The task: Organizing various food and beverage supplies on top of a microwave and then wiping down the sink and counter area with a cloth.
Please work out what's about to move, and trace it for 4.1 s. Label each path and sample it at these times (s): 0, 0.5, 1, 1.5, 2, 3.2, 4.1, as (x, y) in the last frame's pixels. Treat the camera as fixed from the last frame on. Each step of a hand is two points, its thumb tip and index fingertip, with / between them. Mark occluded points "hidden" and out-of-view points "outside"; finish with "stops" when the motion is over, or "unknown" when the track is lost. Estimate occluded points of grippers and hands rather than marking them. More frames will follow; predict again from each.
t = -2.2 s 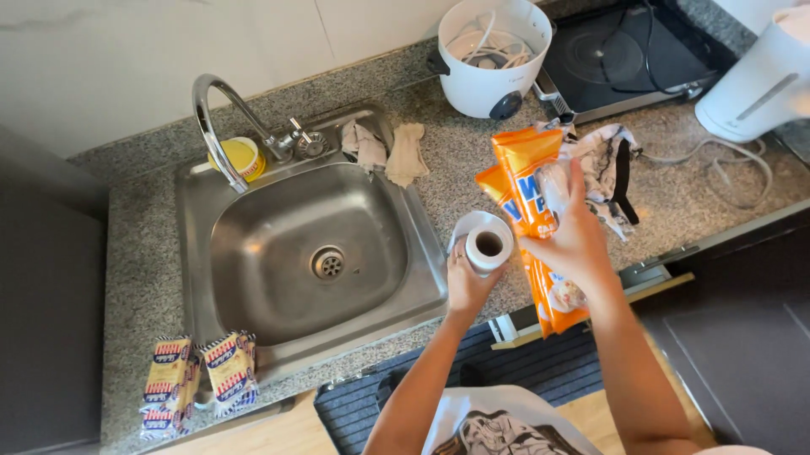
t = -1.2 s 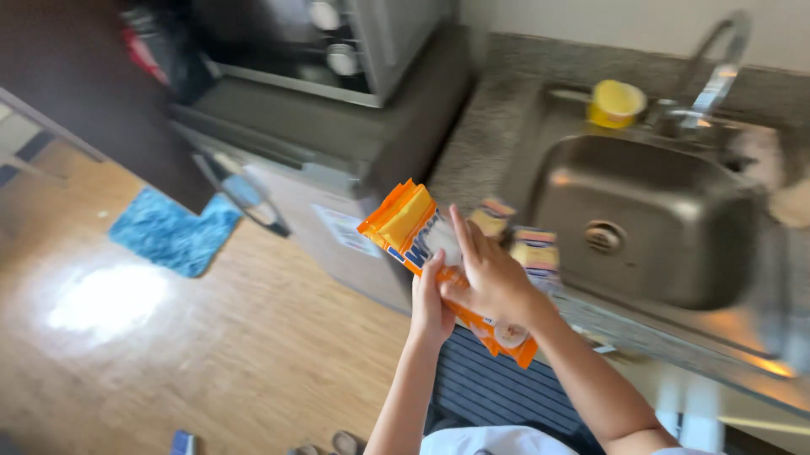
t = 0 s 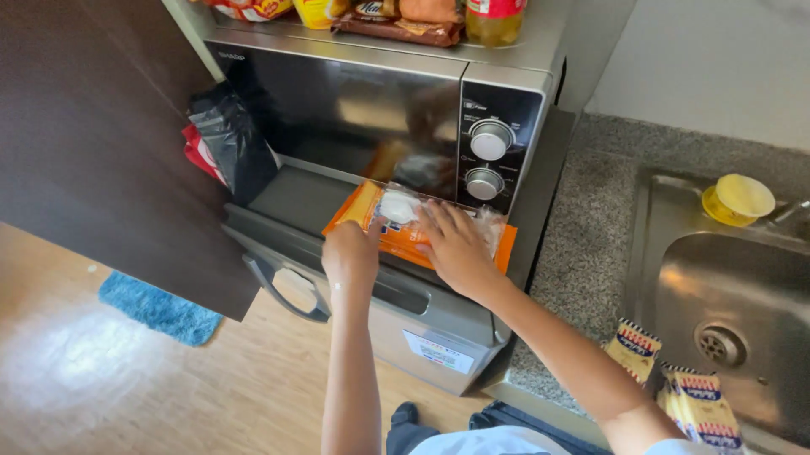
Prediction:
stack of striped cracker packets: (630, 354) (630, 354) (630, 354) (624, 361) (610, 339) (262, 177) (261, 188)
left hand: (386, 222)/(365, 246) (407, 259)/(395, 196) (421, 269)/(404, 191) (617, 353)/(593, 334) (631, 338)/(603, 331) (302, 192)/(288, 170) (271, 228)/(268, 183)
right hand: (418, 246)/(419, 209) (410, 246)/(423, 201) (449, 274)/(466, 247) (658, 370)/(635, 354) (605, 355)/(641, 339) (256, 194)/(282, 176) (272, 214)/(297, 186)

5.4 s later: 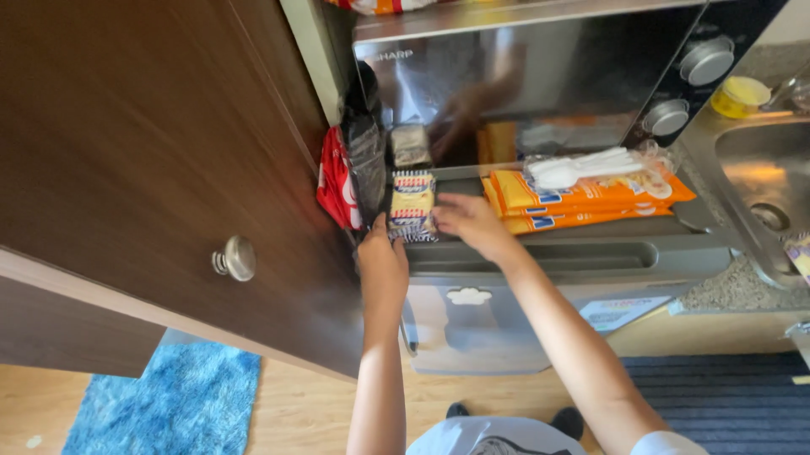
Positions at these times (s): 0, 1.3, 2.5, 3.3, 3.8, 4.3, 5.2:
stack of striped cracker packets: (801, 258) (801, 258) (801, 258) (772, 254) outside (664, 146) (442, 185)
left hand: (400, 244)/(386, 219) (393, 239)/(377, 219) (807, 235)/(808, 218) (741, 266)/(727, 261) outside (713, 169)/(661, 153) (475, 242)/(435, 195)
right hand: (438, 215)/(441, 195) (419, 239)/(431, 187) outside (786, 268)/outside outside (634, 178)/(657, 142) (431, 200)/(470, 166)

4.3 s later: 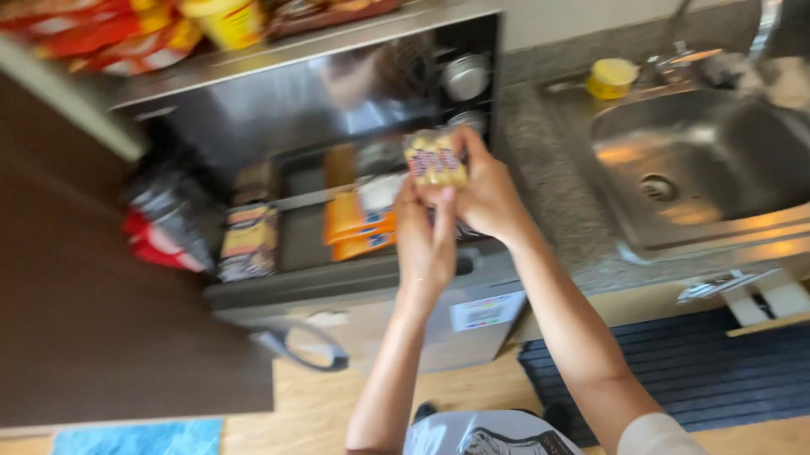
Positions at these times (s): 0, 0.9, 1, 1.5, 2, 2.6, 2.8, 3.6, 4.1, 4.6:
orange wipes packs with bag of plastic spoons: (377, 212) (377, 212) (377, 212) (377, 212) (377, 212) (377, 212) (377, 212) (419, 196) (406, 195) (406, 198)
stack of striped cracker packets: (435, 161) (282, 213) (284, 213) (294, 226) (287, 224) (288, 207) (290, 223) stops
left hand: (453, 185)/(429, 169) (313, 265)/(267, 226) (302, 267)/(255, 216) (306, 276)/(277, 229) (306, 277)/(286, 227) (307, 249)/(293, 212) (311, 267)/(286, 205) (400, 235)/(372, 182) (383, 236)/(357, 177) (390, 231)/(364, 178)
right hand: (420, 192)/(444, 154) (293, 224)/(327, 185) (279, 217)/(325, 188) (314, 224)/(318, 192) (276, 256)/(302, 202) (296, 223)/(315, 184) (308, 212)/(325, 186) (456, 174)/(479, 162) (458, 178)/(482, 157) (449, 195)/(492, 169)

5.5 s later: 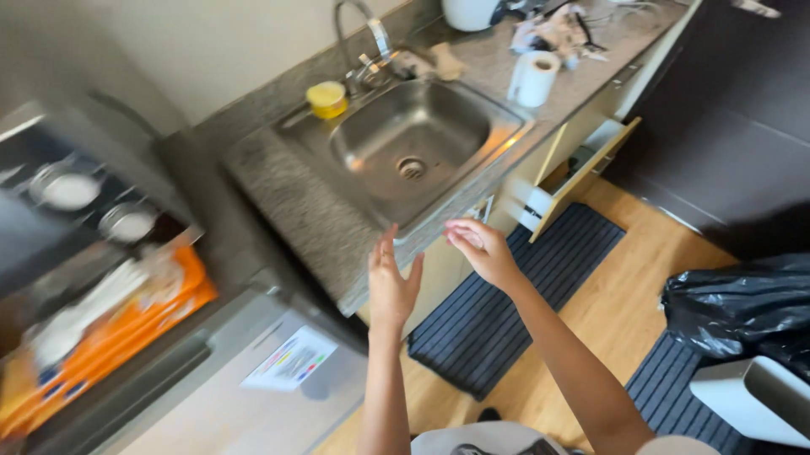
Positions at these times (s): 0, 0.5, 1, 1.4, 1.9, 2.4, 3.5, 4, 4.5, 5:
white toilet paper roll: (534, 78) (534, 78) (534, 78) (532, 79) (535, 52) (487, 64) (311, 189) (293, 168) (266, 182) (233, 222)
left hand: (423, 258)/(395, 227) (484, 188)/(465, 162) (507, 114)/(495, 109) (512, 91)/(500, 92) (532, 71)/(529, 74) (494, 85)/(493, 77) (339, 188)/(296, 203) (320, 167)/(275, 182) (297, 184)/(248, 192) (249, 231)/(204, 224)
right hand: (445, 238)/(445, 224) (507, 170)/(503, 174) (536, 98)/(543, 93) (532, 91)/(533, 83) (534, 66)/(537, 58) (488, 85)/(489, 66) (332, 176)/(332, 167) (310, 156)/(308, 150) (336, 139)/(331, 119) (265, 252)/(253, 225)

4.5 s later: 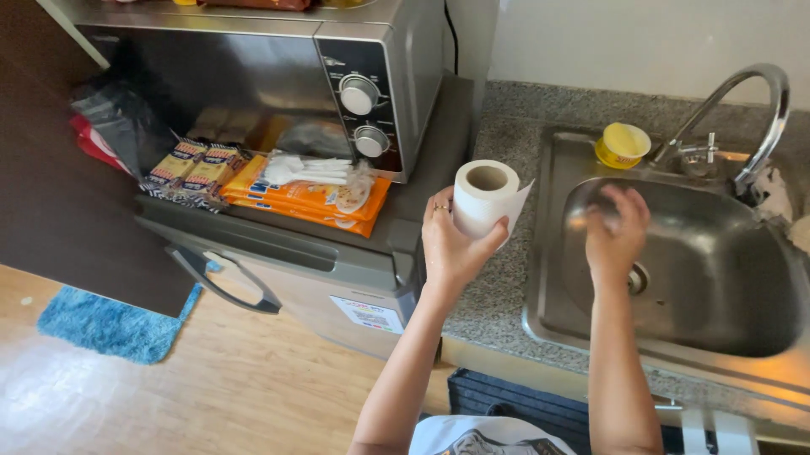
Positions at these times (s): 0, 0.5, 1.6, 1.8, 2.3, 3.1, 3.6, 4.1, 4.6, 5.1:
white toilet paper roll: (486, 200) (429, 206) (410, 194) (412, 198) (403, 201) (410, 193) (394, 193) (417, 181) (390, 196) (393, 193)
left hand: (507, 226)/(465, 194) (430, 232)/(411, 188) (376, 234)/(366, 199) (374, 236)/(368, 192) (366, 235)/(361, 192) (358, 219)/(349, 185) (370, 226)/(347, 182) (363, 224)/(345, 180) (363, 221)/(341, 180) (367, 217)/(340, 163)
right hand: (590, 209)/(606, 189) (428, 248)/(441, 220) (384, 223)/(427, 181) (387, 226)/(429, 186) (378, 228)/(415, 188) (385, 219)/(422, 178) (374, 222)/(406, 181) (386, 201)/(435, 162) (372, 226)/(406, 183) (377, 238)/(417, 173)

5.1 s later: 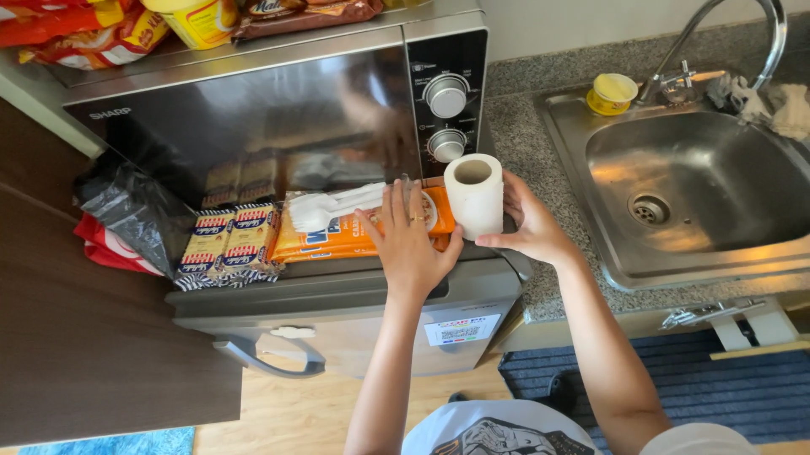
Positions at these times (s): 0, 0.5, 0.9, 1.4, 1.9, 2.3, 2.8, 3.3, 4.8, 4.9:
beige wiping cloth: (791, 114) (791, 114) (791, 114) (791, 114) (791, 114) (791, 114) (785, 105) outside (657, 262) (645, 252)
left hand: (458, 228)/(417, 181) (502, 238)/(494, 199) (636, 264)/(642, 232) (695, 280)/(701, 261) (705, 246)/(702, 225) (701, 232)/(701, 211) (760, 223)/(752, 205) (800, 224)/(792, 204) (651, 249)/(637, 246) (637, 238)/(626, 232)
right hand: (473, 247)/(490, 168) (511, 257)/(528, 198) (618, 268)/(620, 237) (734, 279)/(739, 261) (737, 241)/(735, 225) (784, 167)/(789, 149) (770, 122)/(781, 97) outside (638, 288)/(629, 265) (626, 271)/(617, 247)

